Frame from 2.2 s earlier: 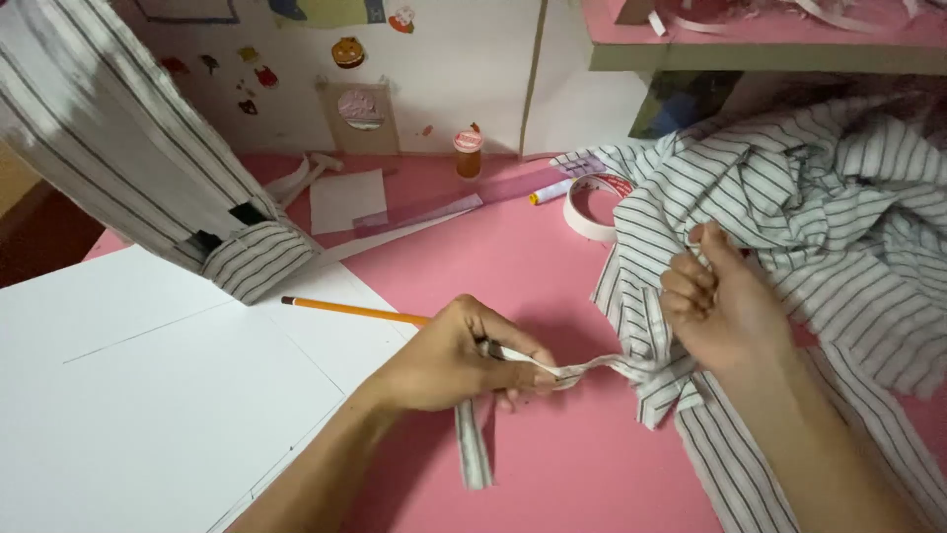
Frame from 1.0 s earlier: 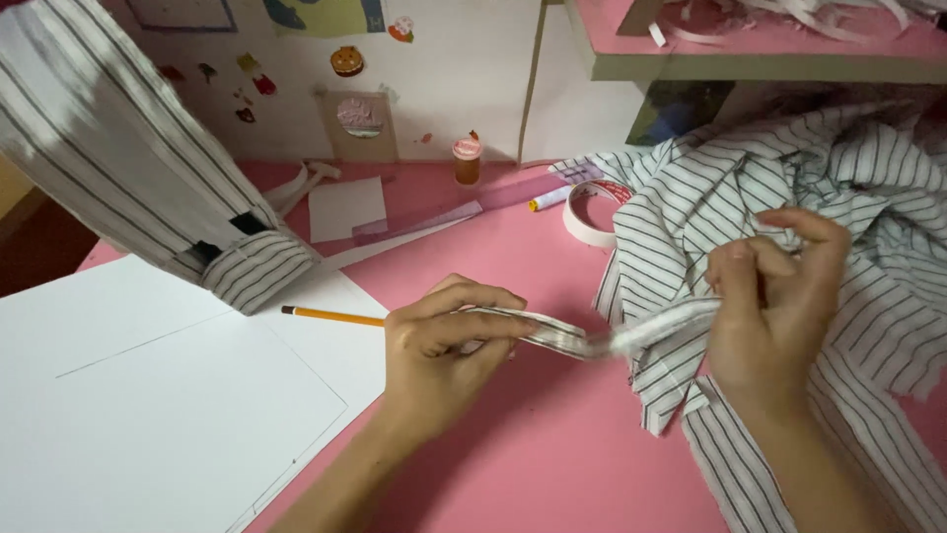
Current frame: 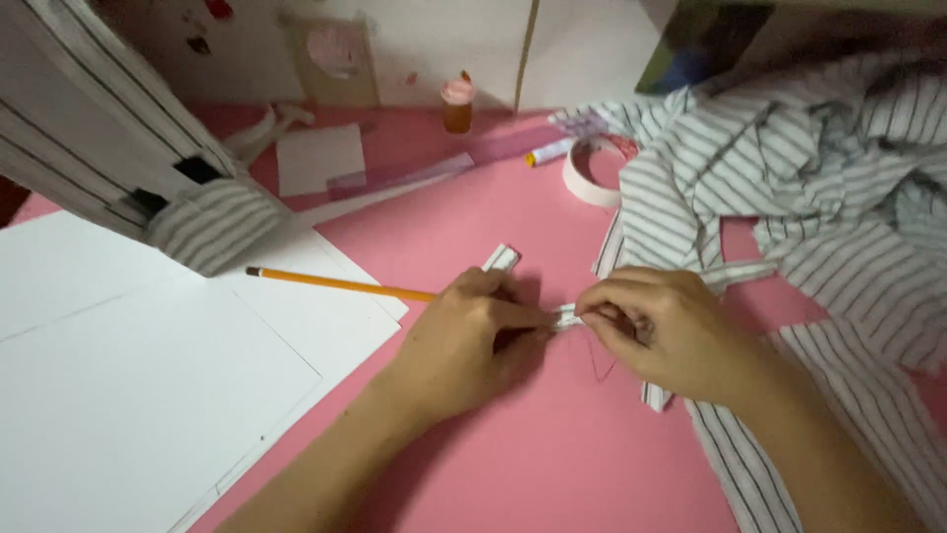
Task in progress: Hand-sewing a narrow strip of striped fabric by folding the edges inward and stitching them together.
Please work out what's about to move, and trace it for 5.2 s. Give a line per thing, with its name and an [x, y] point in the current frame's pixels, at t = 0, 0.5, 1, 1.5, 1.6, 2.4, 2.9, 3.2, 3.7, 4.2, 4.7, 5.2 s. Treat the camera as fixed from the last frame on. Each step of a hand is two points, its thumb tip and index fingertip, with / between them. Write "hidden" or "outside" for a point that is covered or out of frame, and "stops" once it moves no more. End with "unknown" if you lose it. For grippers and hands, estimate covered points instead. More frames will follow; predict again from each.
narrow striped fabric strip: [565, 315] [561, 321] [561, 317] [563, 328] [560, 333] [563, 327] [569, 334] [557, 329] [557, 321] [544, 297] [520, 269] [512, 241]
sewing needle with thread: [580, 315] [577, 325] [577, 323] [567, 322] [564, 326] [575, 309] [567, 318] [586, 289] [614, 248] hidden hidden hidden
orange pencil: [345, 284] [345, 284] [345, 284] [345, 284] [345, 284] [345, 284] [345, 284] [345, 284] [345, 284] [345, 284] [345, 284] [309, 282]
left hand: [541, 334]/[561, 327] [531, 337]/[567, 324] [529, 335]/[559, 327] [517, 318]/[543, 313] [521, 319]/[539, 323] [551, 347]/[561, 319] [562, 332]/[562, 323] [543, 328]/[549, 313] [540, 320]/[545, 313] [552, 302]/[554, 293] [496, 268]/[504, 267] [452, 229]/[457, 225]
right hand: [587, 318]/[580, 319] [586, 320]/[576, 324] [586, 319]/[573, 319] [583, 319]/[558, 314] [573, 321]/[562, 332] [587, 305]/[572, 306] [571, 320]/[565, 327] [643, 240]/[595, 244] [623, 249]/[614, 249] [557, 302]/[555, 285] [667, 259]/[663, 254] [610, 266]/[595, 258]

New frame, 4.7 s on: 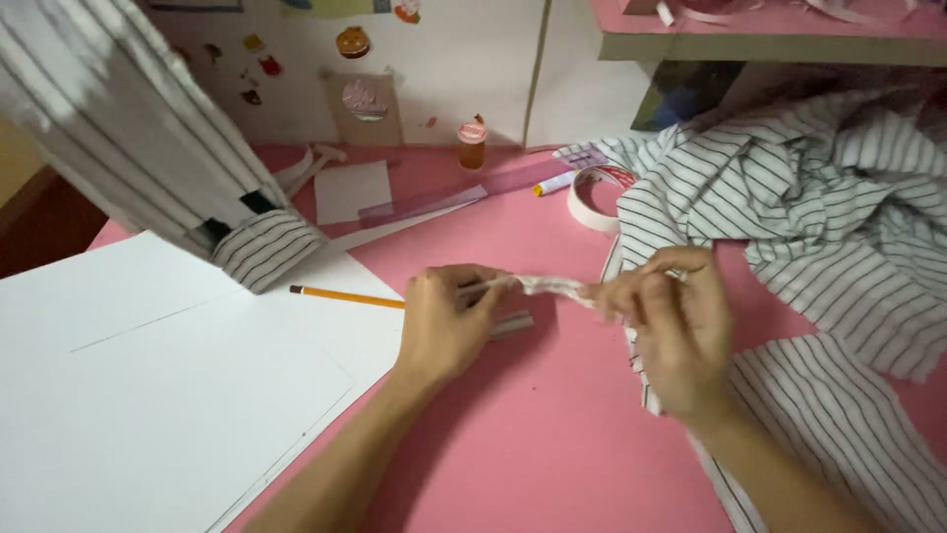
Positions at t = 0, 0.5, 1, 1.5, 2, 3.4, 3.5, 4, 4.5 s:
narrow striped fabric strip: [530, 284] [522, 260] [548, 284] [575, 277] [559, 299] [556, 308] [556, 309] [562, 317] [562, 321]
sewing needle with thread: hidden hidden hidden hidden [576, 300] [569, 315] [566, 314] [573, 321] [576, 321]
orange pencil: [373, 301] [349, 296] stops
left hand: [509, 284]/[516, 283] [471, 250]/[475, 247] [516, 295]/[536, 300] [548, 310]/[562, 308] [553, 298]/[562, 297] [553, 317]/[553, 304] [556, 314]/[555, 302] [553, 319]/[552, 305] [567, 330]/[567, 309]
right hand: [654, 272]/[650, 269] [610, 282]/[597, 276] [570, 338]/[563, 305] [614, 300]/[600, 271] [596, 314]/[581, 295] [581, 330]/[562, 307] [582, 326]/[559, 307] [589, 329]/[562, 316] [594, 325]/[567, 313]

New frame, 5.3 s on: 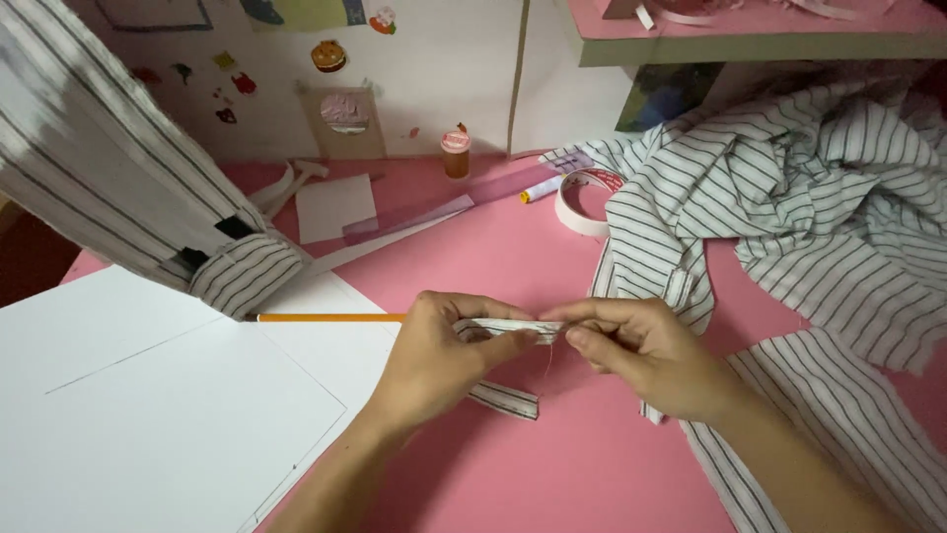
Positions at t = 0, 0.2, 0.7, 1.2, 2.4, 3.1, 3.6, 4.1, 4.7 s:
narrow striped fabric strip: [545, 332] [543, 332] [546, 340] [542, 335] [546, 322] [561, 311] [569, 302] [571, 330] [587, 347]
sewing needle with thread: [559, 332] [559, 335] [561, 337] [556, 333] hidden hidden hidden hidden [682, 232]
left hand: [543, 338]/[542, 322] [539, 339]/[537, 325] [545, 343]/[546, 328] [537, 337]/[545, 329] [521, 335]/[521, 362] [535, 325]/[547, 325] [513, 353]/[566, 318] [518, 341]/[570, 325] [575, 347]/[577, 374]
right hand: [576, 341]/[547, 316] [570, 338]/[540, 317] [579, 335]/[544, 329] [572, 333]/[544, 326] [569, 325]/[548, 316] [560, 328]/[549, 301] [570, 318]/[580, 301] [573, 311]/[563, 300] [681, 236]/[679, 241]

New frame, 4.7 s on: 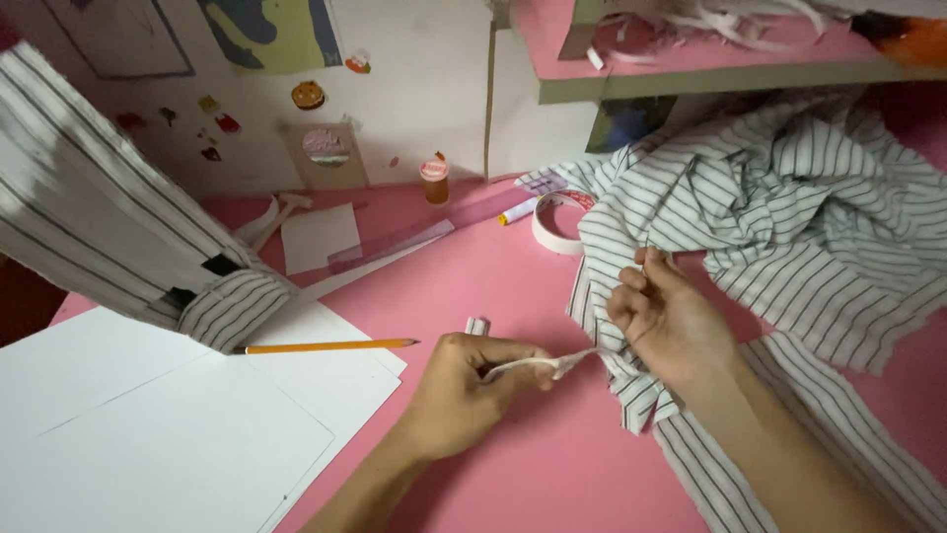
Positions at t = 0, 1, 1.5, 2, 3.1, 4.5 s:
narrow striped fabric strip: [559, 364] [534, 401] [540, 353] [525, 355] [535, 356] [529, 348]
sewing needle with thread: [648, 249] [700, 251] hidden hidden hidden hidden
left hand: [549, 364]/[552, 390] [509, 392]/[533, 389] [508, 352]/[528, 331] [504, 329]/[526, 291] [533, 365]/[525, 360] [497, 363]/[517, 362]
right hand: [648, 252]/[646, 257] [673, 266]/[702, 251] [572, 339]/[562, 313] [542, 360]/[541, 349] [547, 362]/[558, 372] [541, 355]/[563, 373]

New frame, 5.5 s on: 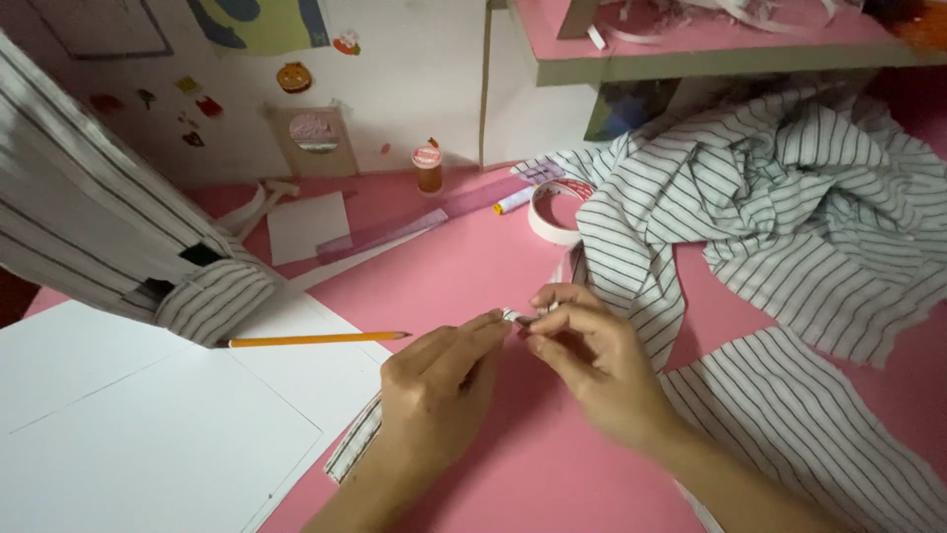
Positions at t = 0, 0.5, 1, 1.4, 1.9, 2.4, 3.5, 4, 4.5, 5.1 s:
narrow striped fabric strip: [515, 318] [544, 310] [536, 348] [541, 365] [541, 380] [522, 331] [531, 347] [530, 328] [503, 287] [523, 325]
sewing needle with thread: hidden hidden hidden hidden [535, 365] hidden hidden hidden [554, 302] [533, 327]
left hand: [489, 335]/[506, 327] [496, 323]/[503, 273] [530, 357]/[558, 313] [534, 366]/[528, 356] [535, 366]/[535, 368] [488, 323]/[497, 335] [524, 337]/[526, 354] [509, 341]/[515, 338] [443, 295]/[435, 295] [509, 335]/[521, 334]
right hand: [532, 345]/[527, 345] [562, 313]/[543, 303] [546, 350]/[541, 357] [541, 351]/[532, 348] [540, 354]/[537, 357] [598, 297]/[588, 279] [548, 337]/[538, 345] [629, 278]/[628, 279] [571, 310]/[558, 306] [552, 334]/[535, 323]

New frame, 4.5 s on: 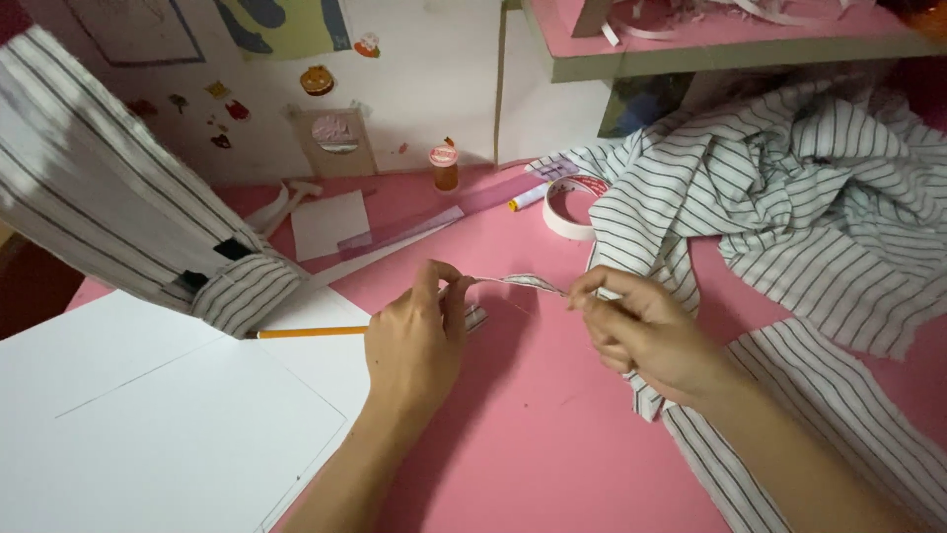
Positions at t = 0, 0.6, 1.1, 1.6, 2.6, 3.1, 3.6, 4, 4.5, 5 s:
narrow striped fabric strip: [518, 280] [538, 316] [535, 325] [540, 322] [545, 310] [561, 306] [553, 335] [564, 345] [545, 330] [553, 349]
sewing needle with thread: [568, 295] [548, 318] [545, 326] [542, 333] hidden hidden hidden [580, 304] [616, 275] [652, 247]
left hand: [460, 288]/[453, 288] [525, 325]/[537, 325] [530, 336]/[531, 331] [520, 339]/[530, 332] [509, 321]/[525, 320] [491, 361]/[551, 314] [499, 346]/[544, 332] [559, 345]/[570, 349] [539, 341]/[547, 337] [543, 363]/[557, 352]
right hand: [585, 303]/[573, 299] [567, 325]/[550, 313] [561, 336]/[550, 329] [558, 342]/[544, 283] [553, 329]/[547, 308] [561, 324]/[576, 313] [556, 327]/[548, 331] [580, 294]/[577, 315] [584, 293]/[554, 276] [640, 248]/[645, 247]

